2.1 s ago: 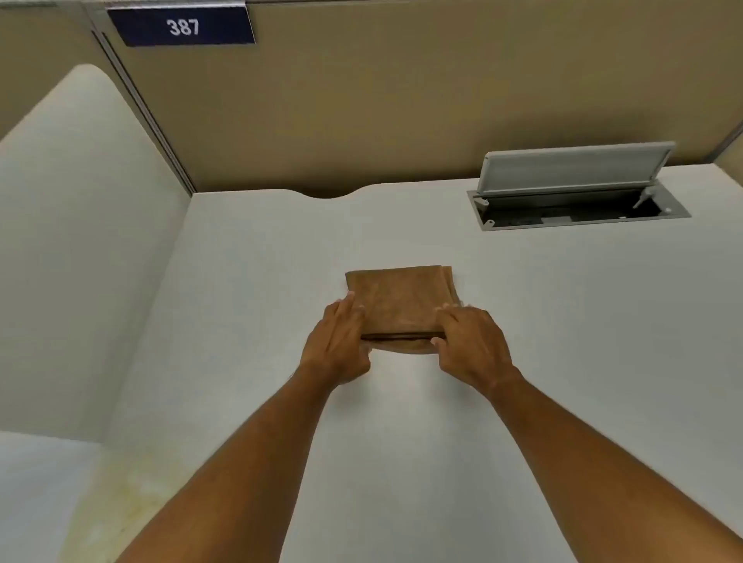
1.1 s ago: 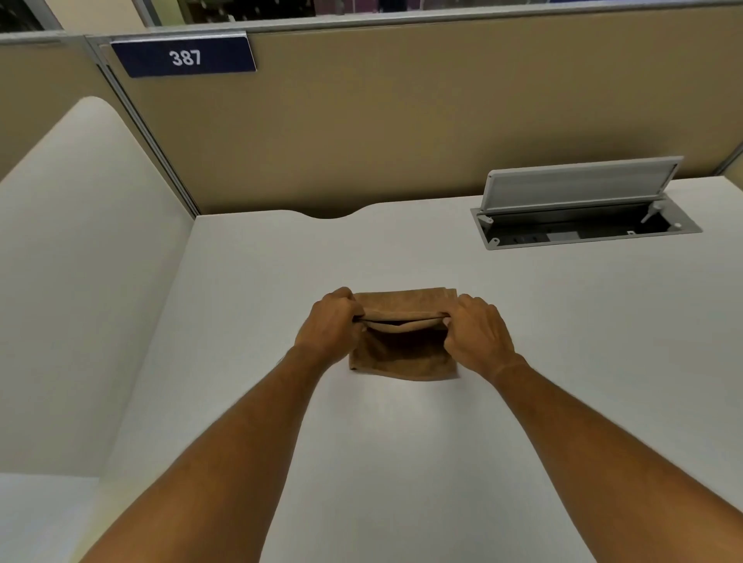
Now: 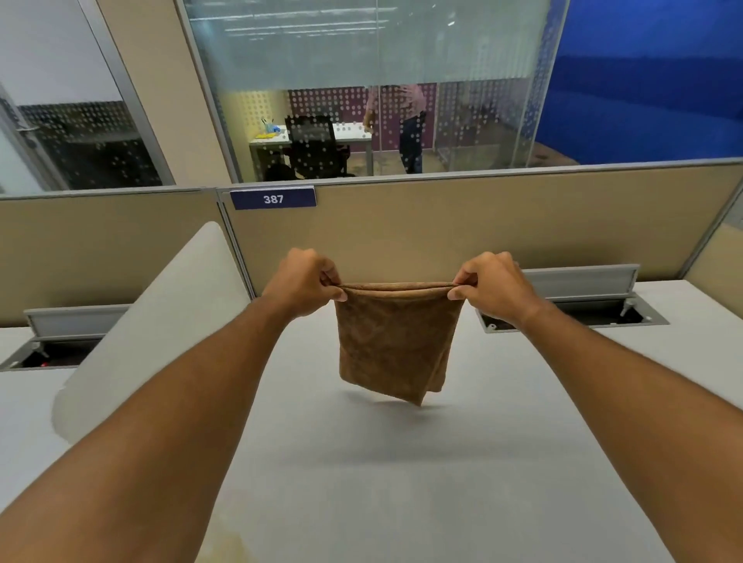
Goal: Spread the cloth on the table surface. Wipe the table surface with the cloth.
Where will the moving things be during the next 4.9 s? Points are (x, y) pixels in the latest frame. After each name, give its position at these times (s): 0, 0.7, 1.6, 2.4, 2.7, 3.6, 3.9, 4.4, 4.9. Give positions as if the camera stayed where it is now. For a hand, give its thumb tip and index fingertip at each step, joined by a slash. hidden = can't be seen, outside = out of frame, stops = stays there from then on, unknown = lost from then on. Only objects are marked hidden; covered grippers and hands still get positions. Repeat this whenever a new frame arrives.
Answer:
brown cloth: (396, 339) (323, 374) (177, 459) outside outside outside outside outside outside
left hand: (344, 296)/(339, 287) (233, 300)/(226, 294) (100, 396)/(88, 390) outside outside outside outside outside outside
right hand: (449, 290)/(454, 285) (388, 273)/(390, 273) (258, 367)/(252, 371) (221, 552)/(219, 548) outside outside/(179, 550) outside/(189, 544) outside/(189, 540) outside

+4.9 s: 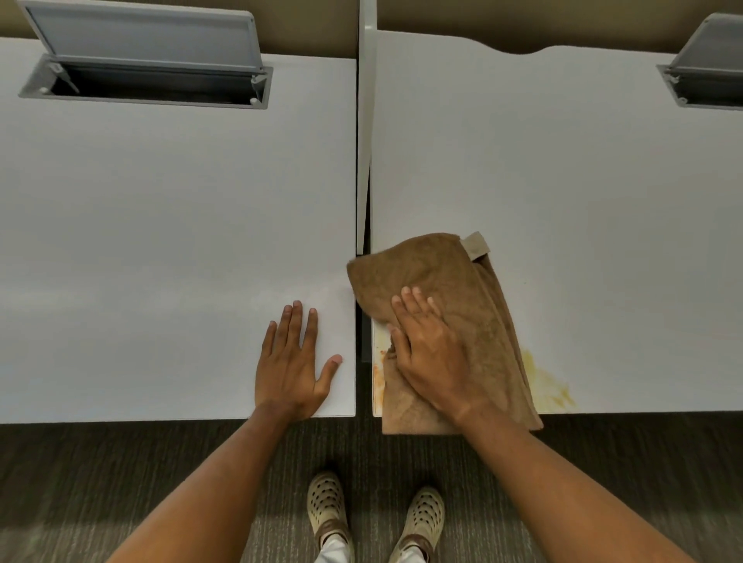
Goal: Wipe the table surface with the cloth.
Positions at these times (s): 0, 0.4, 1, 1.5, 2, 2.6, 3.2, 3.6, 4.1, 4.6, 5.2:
brown cloth: (446, 333) (482, 327) (520, 356) (490, 361) (563, 357) (532, 354) (438, 343) (426, 344) (412, 353) (417, 358) (408, 359)
right hand: (396, 326)/(399, 297) (458, 307)/(475, 282) (500, 344)/(512, 316) (473, 365)/(480, 334) (537, 346)/(560, 324) (517, 334)/(541, 309) (393, 316)/(409, 273) (377, 318)/(399, 271) (361, 343)/(374, 287) (370, 325)/(371, 289) (349, 330)/(347, 309)

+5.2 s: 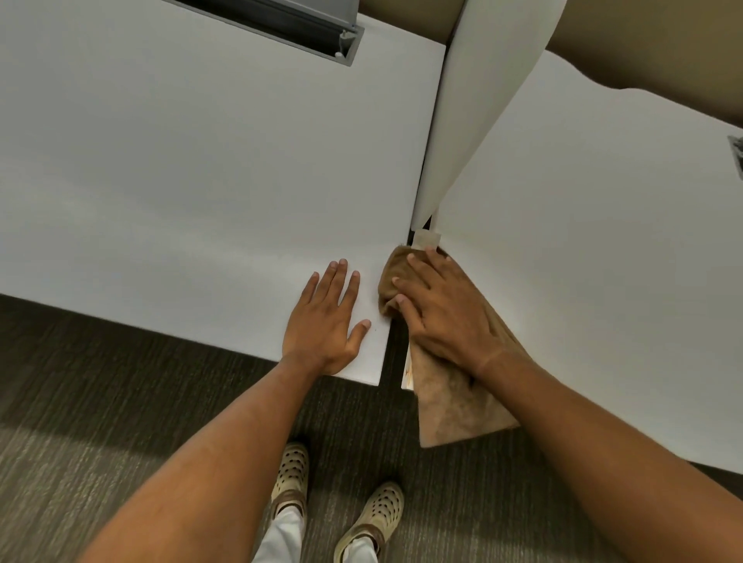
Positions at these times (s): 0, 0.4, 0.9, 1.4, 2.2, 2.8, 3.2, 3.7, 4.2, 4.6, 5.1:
brown cloth: (449, 342) (459, 369) (458, 375) (458, 379) (460, 383) (460, 353) (455, 360) (472, 348) (463, 351) (451, 348) (493, 367)
left hand: (368, 317)/(353, 267) (358, 322)/(347, 275) (356, 320)/(346, 275) (357, 321)/(347, 277) (356, 322)/(345, 276) (356, 322)/(346, 277) (357, 326)/(347, 279) (359, 346)/(345, 298) stops
right hand: (399, 298)/(397, 280) (390, 365)/(388, 357) (392, 363)/(386, 359) (387, 388)/(387, 385) (394, 423)/(397, 413) (400, 327)/(393, 313) (432, 395)/(438, 337) (454, 336)/(476, 320) (443, 409)/(441, 355) (415, 391)/(416, 347) (487, 408)/(489, 368)

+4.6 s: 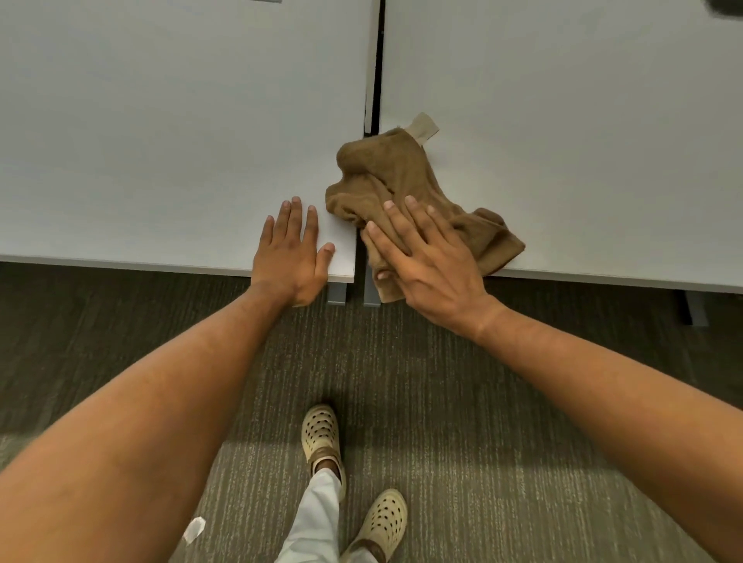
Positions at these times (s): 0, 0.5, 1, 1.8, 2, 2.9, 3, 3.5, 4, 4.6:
brown cloth: (412, 211) (460, 223) (426, 221) (555, 232) (453, 218) (415, 216) (411, 214) (607, 224) (539, 206) (439, 164)
right hand: (388, 266)/(378, 218) (465, 268)/(457, 226) (395, 264)/(398, 220) (518, 274)/(527, 233) (416, 266)/(420, 223) (381, 266)/(380, 226) (376, 266)/(376, 227) (612, 260)/(616, 241) (497, 237)/(505, 219) (383, 185)/(410, 153)

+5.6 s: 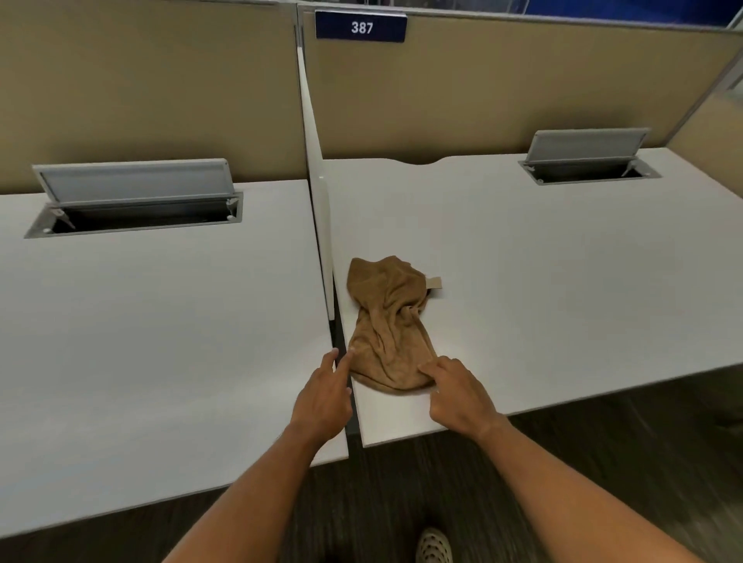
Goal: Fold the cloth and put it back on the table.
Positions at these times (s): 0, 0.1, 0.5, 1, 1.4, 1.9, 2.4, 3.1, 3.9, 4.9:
brown cloth: (389, 323) (391, 323) (392, 322) (401, 304) (429, 280) (478, 226) (495, 179) (541, 147) (574, 154) (521, 212)
left hand: (350, 388)/(352, 349) (352, 383)/(358, 351) (354, 368)/(352, 360) (349, 333)/(348, 334) (369, 271)/(370, 272) (424, 159)/(420, 165) (440, 117)/(439, 124) (504, 80)/(500, 82) (534, 100)/(531, 98) (486, 227)/(484, 226)
right hand: (433, 391)/(420, 366) (433, 381)/(419, 365) (435, 383)/(421, 370) (450, 342)/(443, 342) (492, 271)/(472, 266) (547, 175)/(530, 167) (553, 127)/(548, 125) (602, 87)/(600, 88) (611, 97)/(612, 100) (554, 227)/(552, 225)

